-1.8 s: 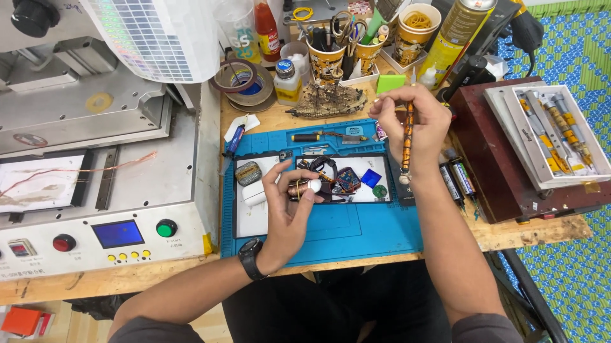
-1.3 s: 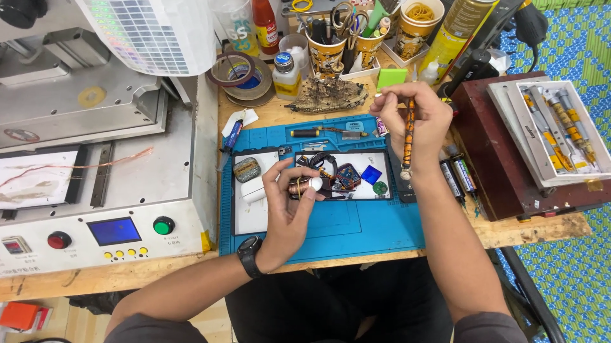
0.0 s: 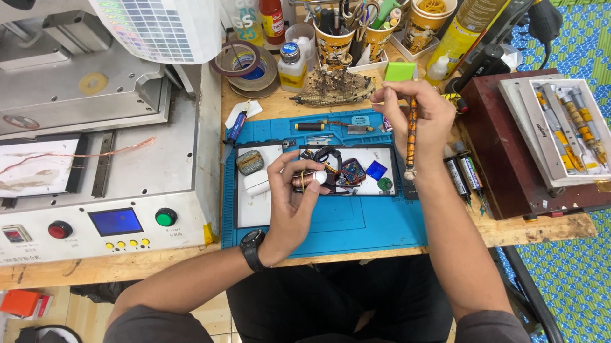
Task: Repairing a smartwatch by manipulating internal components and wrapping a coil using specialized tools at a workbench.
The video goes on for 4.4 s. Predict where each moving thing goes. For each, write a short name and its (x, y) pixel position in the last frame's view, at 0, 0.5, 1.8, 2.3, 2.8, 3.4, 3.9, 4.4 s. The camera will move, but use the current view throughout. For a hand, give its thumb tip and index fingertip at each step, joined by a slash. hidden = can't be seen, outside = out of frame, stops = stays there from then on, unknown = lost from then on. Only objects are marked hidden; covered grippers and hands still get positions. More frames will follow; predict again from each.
orange-and-black patterned precision blade tool: (411, 131) (411, 132) (439, 121) (449, 123) (452, 120) (439, 120) (438, 123) (429, 125)
right hand: (384, 90)/(382, 88) (388, 90)/(385, 92) (418, 75)/(414, 77) (436, 73)/(431, 69) (440, 74)/(434, 71) (416, 74)/(411, 75) (417, 80)/(411, 84) (404, 81)/(402, 81)

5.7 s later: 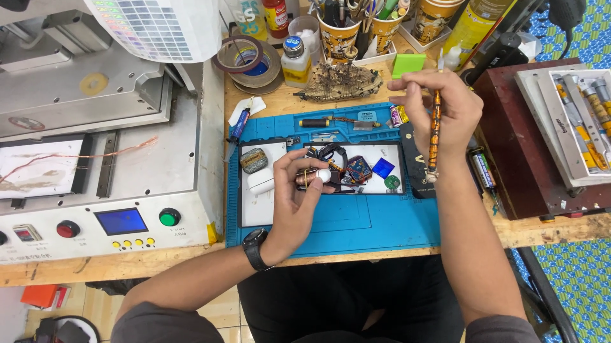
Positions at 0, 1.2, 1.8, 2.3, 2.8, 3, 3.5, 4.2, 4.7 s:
orange-and-black patterned precision blade tool: (435, 121) (429, 125) (432, 124) (428, 124) (426, 124) (427, 124) (427, 125) (441, 133) (555, 194)
right hand: (406, 79)/(403, 80) (398, 83)/(394, 82) (402, 84)/(399, 84) (396, 84)/(394, 83) (397, 85)/(392, 84) (395, 87)/(392, 84) (392, 88)/(393, 87) (431, 86)/(412, 102) (545, 144)/(509, 141)

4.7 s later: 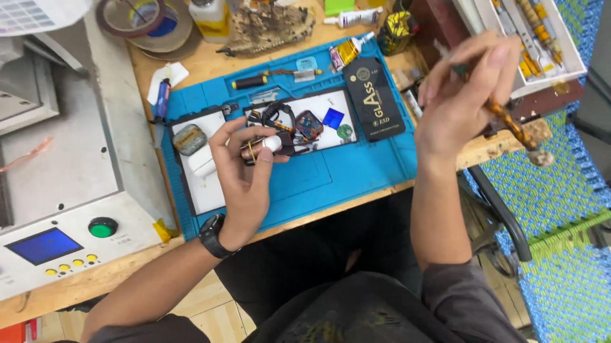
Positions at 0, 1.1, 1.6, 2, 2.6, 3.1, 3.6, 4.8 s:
smartwatch body with copper coil, white side piece and yellow rubber band: (260, 148) (268, 150) (270, 154) (282, 147) (316, 194) (321, 227) (324, 247) (329, 256)
orange-and-black patterned precision blade tool: (501, 114) (419, 157) (420, 153) (419, 151) (422, 151) (467, 258) (451, 301) (466, 297)
left hand: (266, 149)/(246, 124) (273, 148)/(277, 128) (275, 160)/(276, 129) (292, 154)/(296, 124) (326, 211)/(338, 179) (333, 248)/(346, 211) (339, 259)/(347, 228) (341, 266)/(353, 237)
right hand: (489, 61)/(452, 66) (386, 132)/(389, 132) (384, 132)/(387, 130) (384, 132)/(386, 131) (391, 128)/(390, 133) (439, 247)/(429, 233) (403, 291)/(402, 273) (448, 294)/(422, 260)

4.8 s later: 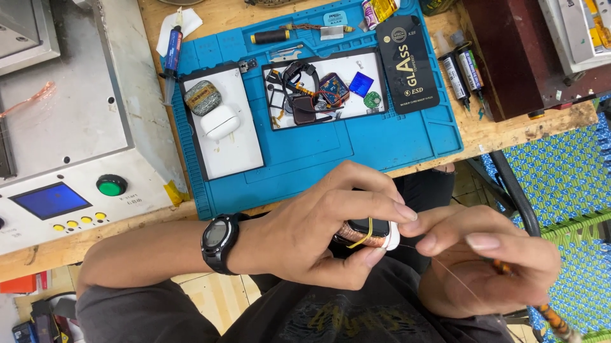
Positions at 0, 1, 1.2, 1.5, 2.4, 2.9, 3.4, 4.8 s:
smartwatch body with copper coil, white side piece and yellow rubber band: (368, 232) (370, 232) (370, 234) (369, 233) (362, 222) (360, 217) (365, 205) (361, 186)
orange-and-black patterned precision blade tool: (525, 289) (489, 266) (487, 267) (482, 260) (467, 261) (462, 260) (495, 237) (458, 130)
left hand: (379, 244)/(402, 213) (381, 246)/(404, 213) (382, 247)/(405, 212) (382, 244)/(404, 213) (377, 239)/(396, 202) (375, 239)/(389, 195) (374, 227)/(384, 180) (371, 211)/(369, 160)
right hand: (502, 284)/(471, 244) (410, 259)/(461, 246) (410, 252)/(459, 247) (409, 242)/(455, 243) (398, 237)/(431, 246) (390, 233)/(422, 240) (461, 209)/(485, 182) (428, 106)/(427, 101)

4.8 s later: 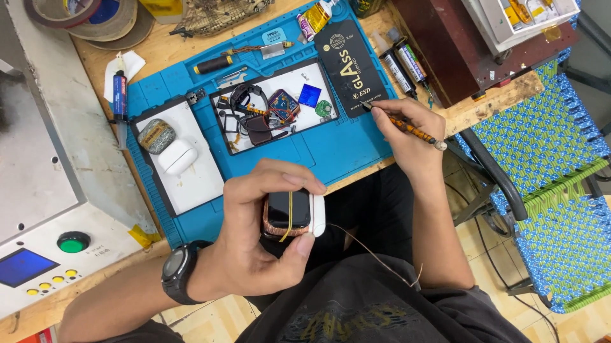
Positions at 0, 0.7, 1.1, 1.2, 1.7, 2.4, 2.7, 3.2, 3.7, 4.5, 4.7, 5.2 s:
smartwatch body with copper coil, white side piece and yellow rubber band: (292, 212) (296, 230) (300, 252) (301, 253) (300, 255) (298, 254) (299, 254) (302, 250) (303, 251) (297, 244) (297, 243) (296, 238)
orange-and-black patterned precision blade tool: (406, 127) (447, 222) (431, 275) (431, 279) (429, 288) (428, 283) (439, 271) (411, 268) (407, 264) (395, 262) stops
left hand: (308, 234)/(292, 187) (314, 250)/(304, 204) (320, 268)/(301, 234) (320, 268)/(302, 233) (321, 270)/(306, 237) (320, 268)/(302, 235) (320, 271)/(304, 233) (325, 265)/(307, 227) (324, 265)/(315, 229) (319, 262)/(307, 223) (320, 260)/(305, 221) (317, 257)/(309, 213)
right hand: (374, 109)/(373, 104) (414, 223)/(402, 212) (384, 285)/(375, 263) (381, 284)/(373, 263) (373, 284)/(367, 271) (374, 279)/(366, 264) (447, 263)/(396, 220) (353, 254)/(366, 246) (346, 250)/(363, 245) (335, 252)/(349, 249) (335, 251)/(350, 248) (336, 248)/(350, 241)

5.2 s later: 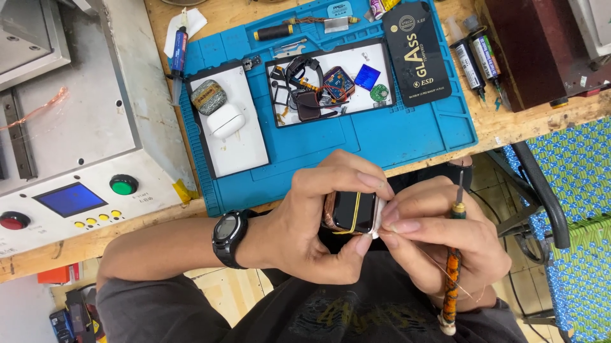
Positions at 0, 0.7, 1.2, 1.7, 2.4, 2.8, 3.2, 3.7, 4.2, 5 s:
smartwatch body with copper coil, white side piece and yellow rubber band: (352, 212) (352, 211) (354, 203) (351, 152) (356, 159) (355, 154) (357, 139) stops
orange-and-black patterned precision blade tool: (454, 252) (455, 250) (457, 248) (470, 155) (502, 152) (490, 105) (479, 111) (462, 106) (460, 103) (463, 110)
left hand: (369, 236)/(374, 187) (367, 233)/(370, 186) (369, 225)/(365, 174) (357, 167)/(354, 106) (362, 172)/(362, 120) (361, 170)/(361, 119) (368, 156)/(359, 115) (368, 145)/(354, 118) (369, 148)/(355, 118) (367, 157)/(356, 107)
right hand: (385, 232)/(405, 226) (394, 237)/(407, 222) (405, 235)/(409, 212) (490, 115)/(477, 95) (495, 99)/(514, 86) (463, 74)/(455, 75) (456, 76)/(445, 94) (442, 79)/(436, 97) (440, 78)/(434, 93) (442, 76)/(432, 91)

